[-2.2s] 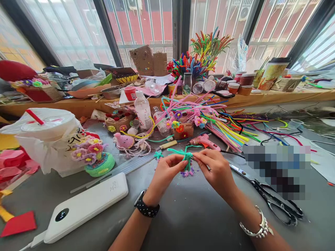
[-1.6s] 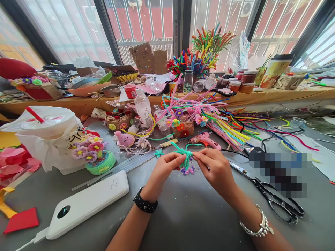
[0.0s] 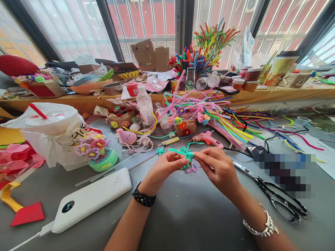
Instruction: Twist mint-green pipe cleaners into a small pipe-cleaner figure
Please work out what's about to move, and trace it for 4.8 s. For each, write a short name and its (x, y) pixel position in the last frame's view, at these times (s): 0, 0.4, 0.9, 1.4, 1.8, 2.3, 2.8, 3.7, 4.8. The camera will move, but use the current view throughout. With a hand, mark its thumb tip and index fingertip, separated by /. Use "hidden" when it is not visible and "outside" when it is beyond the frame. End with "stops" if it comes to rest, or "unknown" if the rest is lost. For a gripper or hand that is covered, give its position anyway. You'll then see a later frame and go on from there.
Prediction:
mint-green pipe-cleaner figure: (188, 156) (188, 155) (189, 153) (192, 164) (194, 158) (196, 161) (196, 158) (199, 158) (189, 161)
left hand: (190, 161)/(186, 162) (192, 161)/(192, 156) (193, 159)/(198, 163) (197, 169)/(196, 181) (195, 163)/(196, 175) (196, 165)/(193, 179) (197, 162)/(197, 177) (197, 162)/(199, 164) (192, 161)/(195, 157)
right hand: (199, 159)/(191, 155) (198, 159)/(191, 154) (199, 158)/(191, 155) (193, 162)/(198, 171) (194, 155)/(197, 167) (199, 154)/(200, 168) (196, 153)/(202, 166) (200, 149)/(206, 162) (199, 158)/(196, 160)

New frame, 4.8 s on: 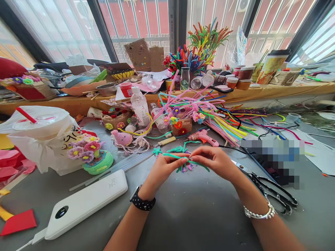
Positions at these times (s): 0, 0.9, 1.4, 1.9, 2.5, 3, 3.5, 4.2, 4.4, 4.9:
mint-green pipe-cleaner figure: (184, 160) (164, 147) (161, 151) (168, 154) (176, 154) (177, 155) (179, 154) stops
mint-green pipe cleaner piece: (190, 142) (189, 139) (192, 138) (182, 153) (184, 153) (186, 149) (185, 151) (184, 153) (184, 152) (194, 161)
left hand: (187, 160)/(191, 156) (164, 145)/(164, 141) (167, 147)/(169, 145) (177, 152)/(179, 151) (180, 156)/(183, 155) (183, 155)/(186, 164) (185, 157)/(186, 160) (181, 155)/(183, 151) stops
right hand: (194, 157)/(192, 159) (196, 144)/(194, 144) (201, 144)/(199, 145) (187, 157)/(188, 161) (184, 157)/(187, 161) (191, 149)/(191, 151) (193, 151)/(187, 149) (186, 154)/(183, 156) (186, 154)/(183, 157) (186, 155)/(185, 159)

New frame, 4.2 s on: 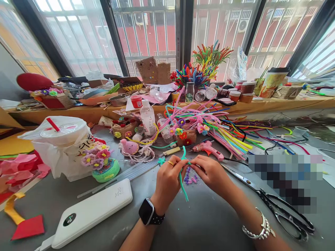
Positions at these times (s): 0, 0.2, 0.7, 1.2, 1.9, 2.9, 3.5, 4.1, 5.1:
mint-green pipe-cleaner figure: (183, 165) (183, 165) (184, 164) (184, 163) (184, 163) (185, 165) (190, 167) (186, 166) (183, 164)
mint-green pipe cleaner piece: (189, 164) (190, 164) (200, 173) (195, 177) (189, 161) (192, 163) (200, 155) (200, 163) (205, 152)
left hand: (187, 166)/(189, 162) (186, 166)/(189, 162) (187, 168)/(190, 162) (185, 170)/(190, 166) (187, 166)/(190, 169) (188, 166)/(187, 174) (192, 170)/(194, 170) (191, 170)/(193, 172) (190, 164)/(193, 158)
right hand: (192, 165)/(188, 167) (192, 165)/(189, 168) (191, 166)/(191, 171) (192, 169)/(190, 171) (192, 163)/(189, 165) (198, 162)/(193, 158) (197, 153)/(196, 160) (205, 149)/(204, 156) (202, 152)/(200, 155)

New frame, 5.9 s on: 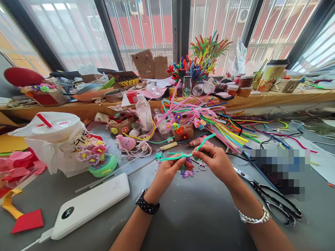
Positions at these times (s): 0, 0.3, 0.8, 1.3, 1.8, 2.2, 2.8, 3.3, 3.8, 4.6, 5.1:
mint-green pipe-cleaner figure: (183, 157) (182, 155) (182, 154) (182, 157) (188, 162) (188, 160) (181, 158) (174, 152) (180, 156) (174, 151) (174, 152)
left hand: (188, 159)/(193, 161) (185, 156)/(189, 159) (185, 156)/(190, 154) (188, 160)/(192, 163) (191, 166)/(196, 170) (190, 163)/(194, 168) (184, 162)/(190, 170) (177, 156)/(183, 155) (184, 159)/(189, 159) (177, 153)/(182, 153) (177, 153)/(182, 153)
right hand: (193, 152)/(193, 156) (193, 152)/(193, 155) (187, 153)/(184, 153) (194, 150)/(190, 146) (194, 150)/(196, 155) (194, 150)/(195, 154) (186, 158)/(190, 165) (184, 157)/(183, 159) (188, 157)/(184, 155) (192, 153)/(187, 148) (184, 165)/(179, 161)

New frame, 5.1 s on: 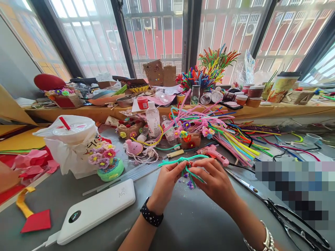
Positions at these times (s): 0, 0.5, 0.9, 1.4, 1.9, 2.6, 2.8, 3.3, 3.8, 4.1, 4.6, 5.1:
mint-green pipe-cleaner figure: (183, 160) (183, 159) (183, 158) (184, 161) (187, 165) (192, 176) (191, 174) (183, 164) (186, 164) (187, 165) (184, 164) (183, 164)
left hand: (187, 162)/(192, 162) (184, 160)/(191, 159) (185, 161)/(189, 161) (187, 166)/(192, 162) (186, 167)/(193, 164) (197, 181)/(201, 192) (194, 177)/(199, 190) (185, 166)/(192, 169) (191, 166)/(194, 168) (191, 167)/(194, 167) (189, 168)/(188, 170) (191, 168)/(187, 168)
right hand: (193, 174)/(188, 170) (196, 170)/(192, 169) (197, 168)/(192, 167) (195, 173)/(190, 172) (192, 177)/(188, 179) (192, 161)/(192, 166) (191, 161)/(192, 166) (188, 166)/(192, 170) (196, 161)/(192, 158) (192, 162)/(188, 164) (191, 163)/(187, 164) (190, 163)/(186, 164)

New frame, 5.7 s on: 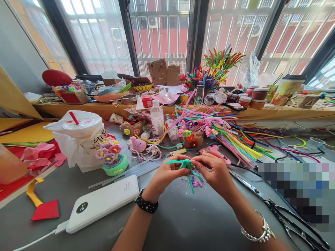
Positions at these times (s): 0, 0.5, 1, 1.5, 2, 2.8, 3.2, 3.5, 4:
mint-green pipe-cleaner figure: (186, 163) (181, 157) (184, 160) (188, 163) (191, 166) (192, 168) (187, 162) stops
left hand: (193, 171)/(191, 161) (189, 162)/(188, 158) (191, 165)/(191, 157) (192, 167)/(195, 163) (196, 171)/(200, 169) (198, 172)/(198, 167) (192, 165)/(195, 160) stops
right hand: (193, 162)/(190, 164) (190, 165)/(185, 159) (193, 166)/(188, 164) (193, 164)/(190, 164) (194, 159)/(193, 162) (192, 160)/(193, 164) (206, 149)/(201, 152) (196, 162)/(192, 159) (197, 162)/(191, 160)

